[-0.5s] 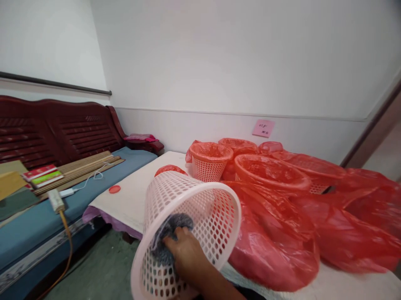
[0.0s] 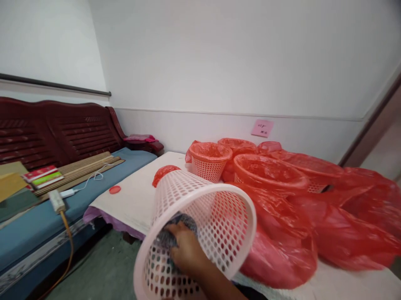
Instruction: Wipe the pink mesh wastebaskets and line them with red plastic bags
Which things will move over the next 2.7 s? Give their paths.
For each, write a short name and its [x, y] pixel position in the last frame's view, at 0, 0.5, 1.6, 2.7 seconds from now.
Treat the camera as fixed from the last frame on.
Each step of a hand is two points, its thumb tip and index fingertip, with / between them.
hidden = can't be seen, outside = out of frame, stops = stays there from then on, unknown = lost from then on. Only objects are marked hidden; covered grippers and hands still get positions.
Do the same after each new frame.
blue-grey cleaning cloth: [175, 232] [187, 242] [182, 269] [184, 256]
right hand: [173, 248]/[166, 230] [191, 264]/[182, 253] [191, 295]/[179, 285] [185, 288]/[178, 271]

